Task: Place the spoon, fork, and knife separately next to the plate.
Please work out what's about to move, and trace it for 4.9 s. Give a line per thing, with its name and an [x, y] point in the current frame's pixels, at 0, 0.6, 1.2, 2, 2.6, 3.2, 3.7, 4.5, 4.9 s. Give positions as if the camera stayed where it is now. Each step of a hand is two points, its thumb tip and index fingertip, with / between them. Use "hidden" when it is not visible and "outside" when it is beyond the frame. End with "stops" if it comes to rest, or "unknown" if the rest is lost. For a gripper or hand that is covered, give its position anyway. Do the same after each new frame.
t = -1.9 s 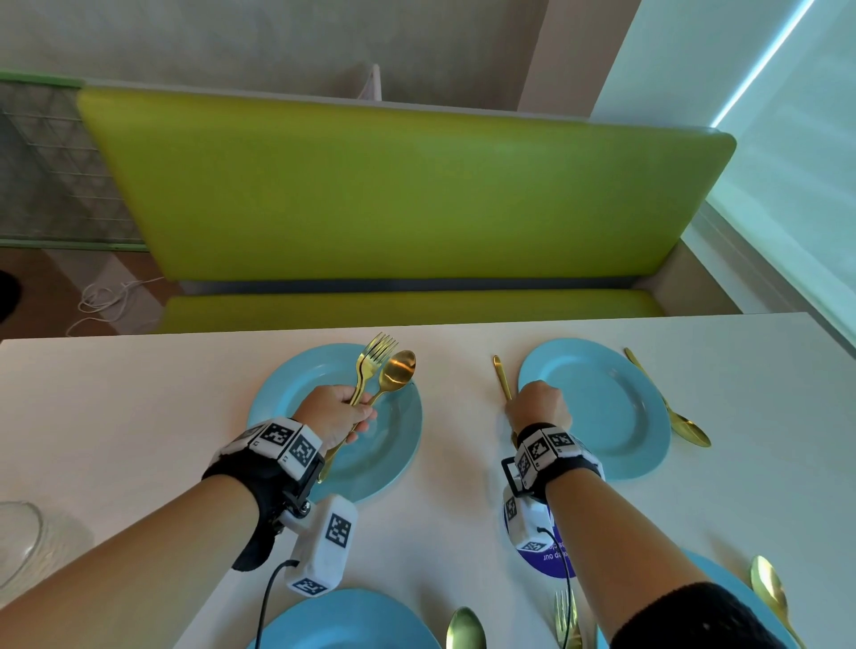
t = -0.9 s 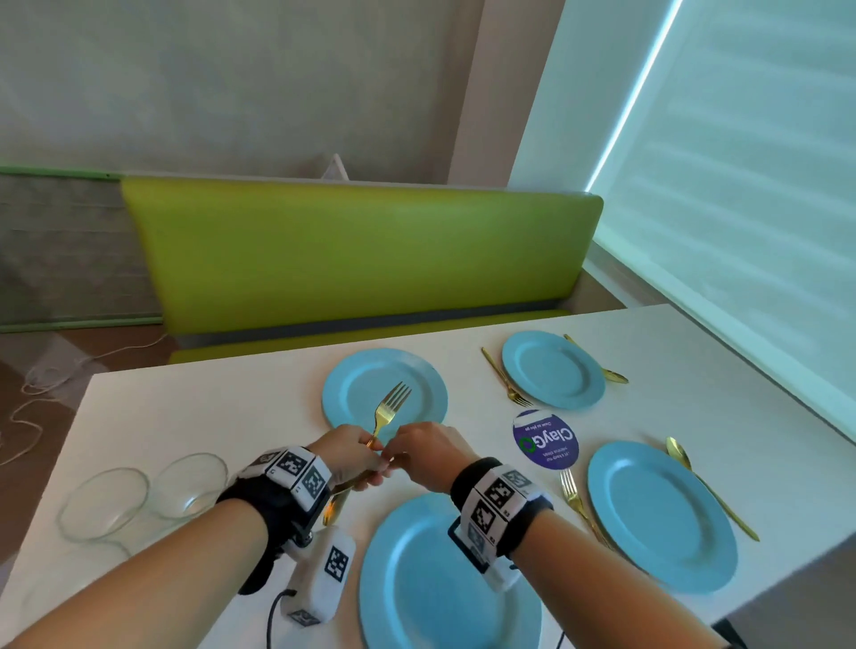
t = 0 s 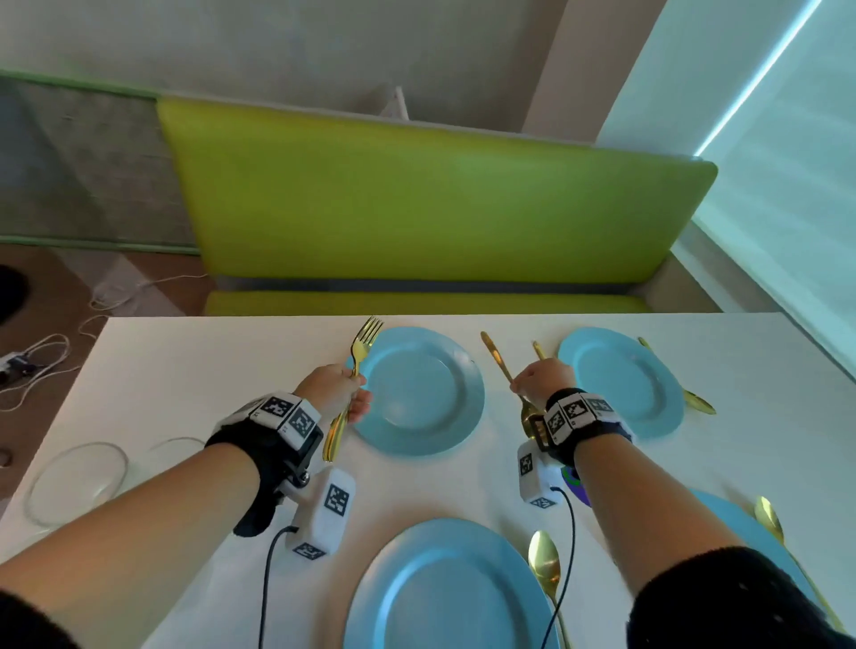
gold spoon: [511, 380] [492, 382] [485, 382] stops
gold fork: [353, 375] [366, 363] [371, 376] [301, 419] [295, 418] [322, 403] [322, 390] stops
gold fork: [353, 375] [369, 359] [374, 372] [285, 393] [218, 358] [210, 350] [225, 350] [238, 385] [299, 521]
left hand: [357, 379]/[362, 384] [369, 365]/[376, 368] [372, 379]/[378, 381] [307, 421]/[301, 403] [229, 382]/[241, 396] [223, 365]/[238, 367] [238, 365]/[247, 366] [275, 368]/[281, 368] [352, 479]/[368, 475]
right hand: [516, 380]/[520, 384] [493, 385]/[506, 391] [487, 378]/[502, 387] [309, 414]/[311, 402] [316, 420]/[317, 420] [325, 412]/[341, 416] [329, 402]/[340, 403] [300, 375]/[320, 379] [326, 512]/[319, 525]

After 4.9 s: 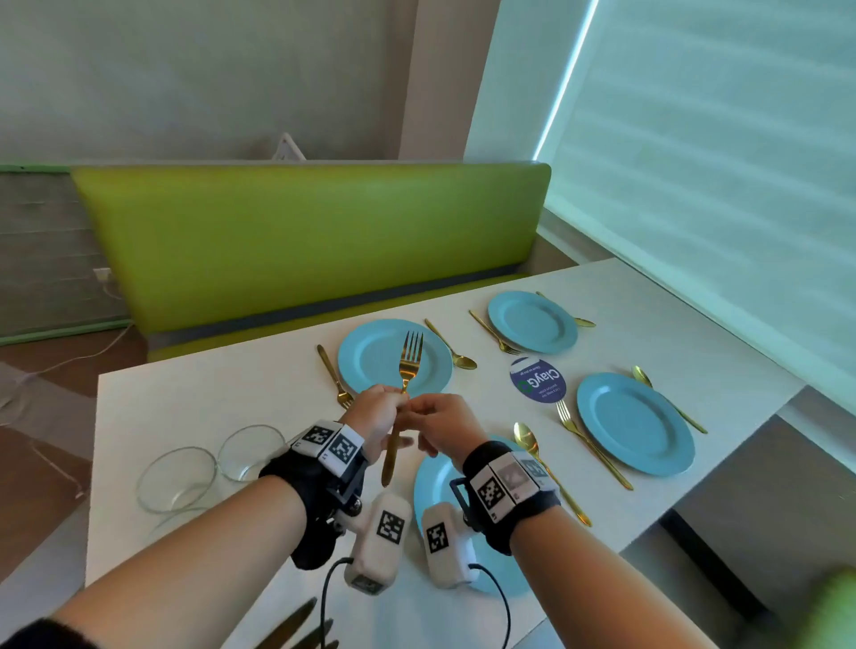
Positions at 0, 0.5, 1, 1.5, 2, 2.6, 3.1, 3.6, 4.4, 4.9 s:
gold fork: [400, 401] [451, 548] [413, 595] [403, 578] [412, 570] [404, 564] stops
left hand: [403, 396]/[409, 396] [399, 506]/[409, 502] [345, 558]/[351, 566] [324, 573]/[327, 581] [319, 587]/[325, 592] [303, 612]/[309, 619] outside outside outside outside
right hand: [395, 419]/[397, 423] [437, 538]/[448, 548] [401, 589]/[414, 578] [410, 573]/[423, 565] [418, 563]/[442, 547] [417, 560]/[446, 542] [395, 610]/[423, 587] outside outside outside

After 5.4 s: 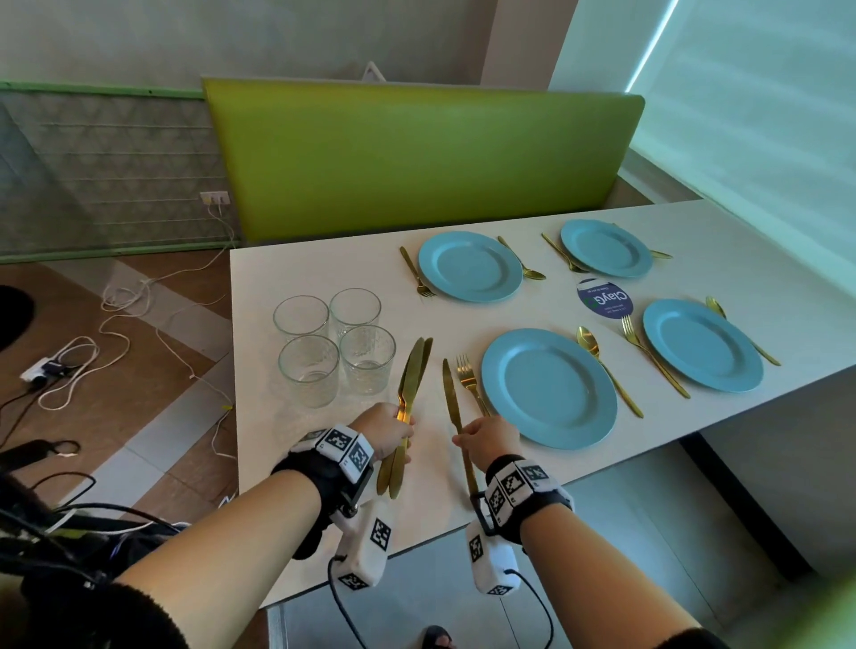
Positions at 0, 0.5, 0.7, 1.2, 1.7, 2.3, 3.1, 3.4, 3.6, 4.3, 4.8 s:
gold knife: [459, 426] [456, 397] [455, 395] [462, 405] [458, 395] [458, 393] [465, 406] [465, 406] [465, 406] [462, 399] [462, 399]
gold knife: [404, 415] [411, 392] [411, 392] [424, 393] [412, 398] [406, 401] [415, 400] [424, 403] [426, 395] [403, 412] [413, 410]
gold knife: [404, 415] [411, 393] [411, 392] [423, 394] [412, 399] [406, 402] [415, 400] [425, 403] [427, 395] [403, 411] [413, 409]
gold knife: [404, 415] [411, 393] [411, 392] [423, 394] [412, 399] [406, 402] [415, 400] [425, 403] [427, 395] [403, 411] [413, 409]
left hand: [410, 426]/[415, 425] [415, 404]/[420, 404] [414, 404]/[418, 403] [430, 405]/[435, 406] [418, 412]/[422, 412] [411, 415]/[416, 415] [423, 411]/[427, 415] [432, 417]/[437, 418] [432, 411]/[439, 412] [409, 428]/[415, 429] [418, 424]/[423, 424]
right hand: [454, 435]/[459, 437] [458, 410]/[465, 412] [459, 406]/[464, 412] [468, 437]/[468, 443] [475, 433]/[473, 439] [477, 429]/[477, 434] [520, 421]/[520, 431] [507, 426]/[506, 435] [484, 435]/[481, 439] [481, 447]/[476, 445] [476, 428]/[483, 437]

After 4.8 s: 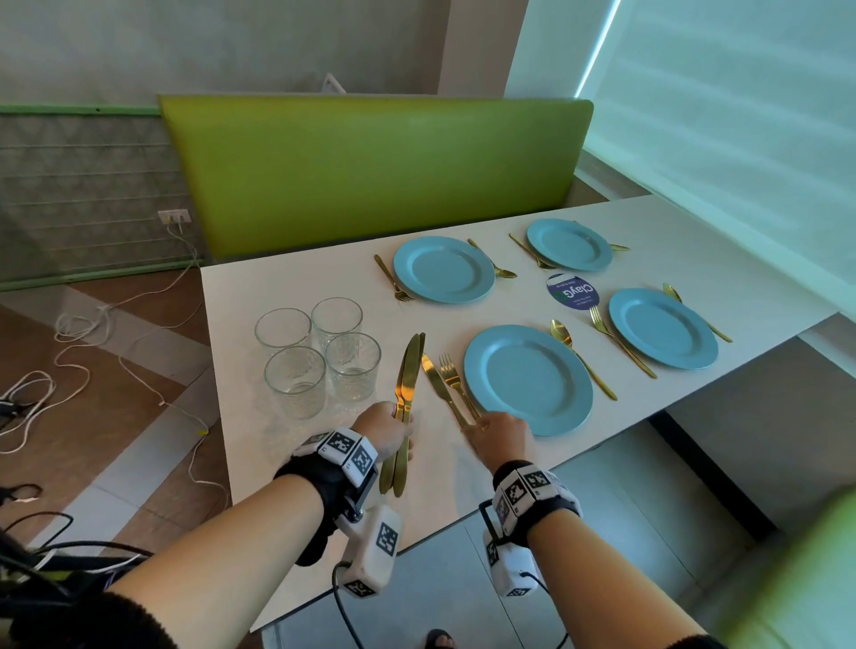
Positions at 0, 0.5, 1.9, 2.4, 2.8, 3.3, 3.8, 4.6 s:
gold knife: [448, 397] [405, 430] stops
gold knife: [403, 411] [488, 380] [601, 338] [604, 340] [609, 343] [601, 342] [597, 340] [585, 337]
gold knife: [403, 411] [487, 378] [552, 279] [553, 284] [552, 284] [550, 289] [550, 291] [544, 280]
gold knife: [403, 411] [486, 379] [540, 288] [540, 293] [540, 291] [539, 297] [539, 298] [518, 287]
left hand: [409, 424]/[414, 424] [496, 407]/[501, 395] [546, 296]/[550, 294] [546, 300]/[550, 297] [546, 302]/[553, 300] [545, 304]/[548, 305] [544, 305]/[548, 305] [518, 295]/[527, 293]
right hand: [464, 424]/[472, 432] [490, 385]/[491, 396] [613, 343]/[608, 348] [621, 342]/[615, 350] [628, 345]/[622, 350] [623, 352]/[613, 353] [618, 344]/[610, 344] [531, 305]/[525, 307]

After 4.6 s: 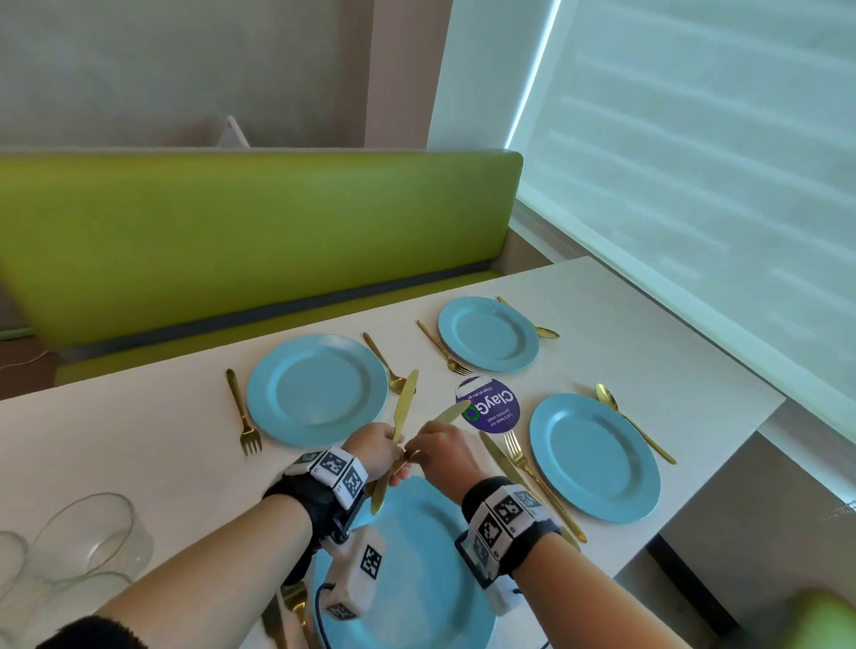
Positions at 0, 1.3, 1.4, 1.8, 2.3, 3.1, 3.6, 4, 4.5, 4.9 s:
gold knife: [425, 435] [425, 345] [423, 344] [424, 346] [421, 342] [417, 334] [438, 360] stops
gold knife: [396, 439] [300, 367] [299, 368] [304, 368] [304, 370] [302, 388] [341, 404] [280, 470] [245, 432] [219, 415]
left hand: [397, 449]/[406, 449] [303, 371]/[311, 363] [304, 372]/[312, 364] [307, 375]/[316, 366] [307, 377]/[316, 368] [306, 403]/[313, 387] [330, 426]/[342, 420] [259, 491]/[270, 463] [122, 392]/[128, 379] [109, 378]/[116, 371]
right hand: [414, 463]/[406, 466] [436, 347]/[438, 352] [436, 345]/[437, 350] [440, 340]/[439, 347] [437, 335]/[436, 343] [426, 339]/[426, 342] [354, 452]/[340, 440] [289, 513]/[273, 507] [259, 418]/[263, 431] [229, 415]/[238, 415]

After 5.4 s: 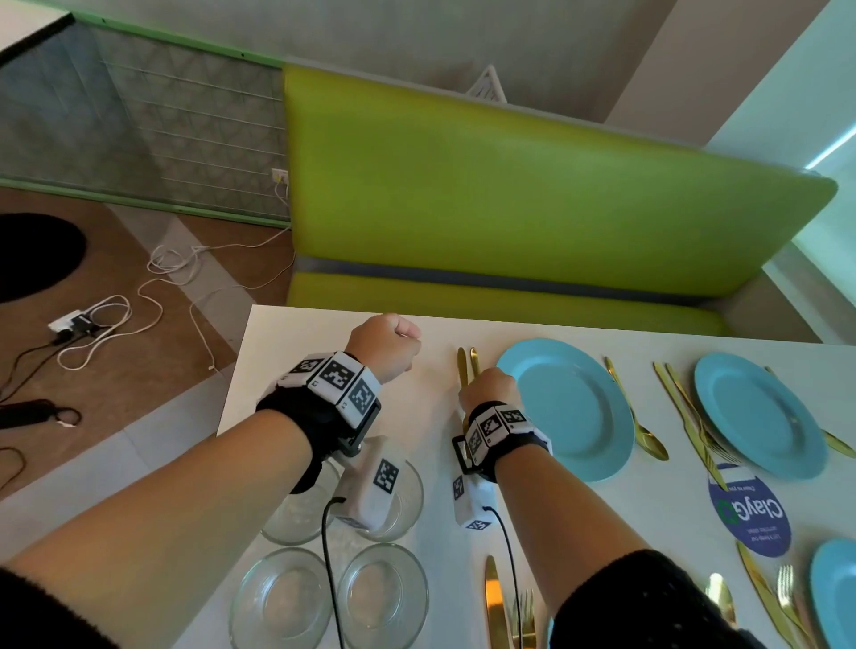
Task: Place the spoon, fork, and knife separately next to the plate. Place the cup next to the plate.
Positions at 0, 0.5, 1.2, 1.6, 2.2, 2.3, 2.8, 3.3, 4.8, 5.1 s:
gold knife: [464, 383] [467, 382] [471, 421] stops
clear drinking glass: [284, 601] [284, 601] [284, 601] [284, 601] [284, 601] [284, 601] [291, 598] [300, 616] [777, 475] [787, 480]
clear drinking glass: [381, 595] [381, 595] [381, 595] [381, 595] [381, 595] [381, 595] [383, 602] [397, 615] outside outside
left hand: [415, 341]/[423, 336] [420, 345]/[427, 340] [486, 408]/[494, 398] [547, 579]/[542, 563] outside outside outside/[257, 561] outside/[280, 576] [808, 527]/[741, 453] [813, 530]/[751, 456]
right hand: [475, 390]/[477, 394] [481, 389]/[480, 391] [525, 457]/[530, 452] [550, 577]/[548, 546] outside/[470, 611] outside/[444, 601] outside/[416, 557] outside/[424, 571] outside outside

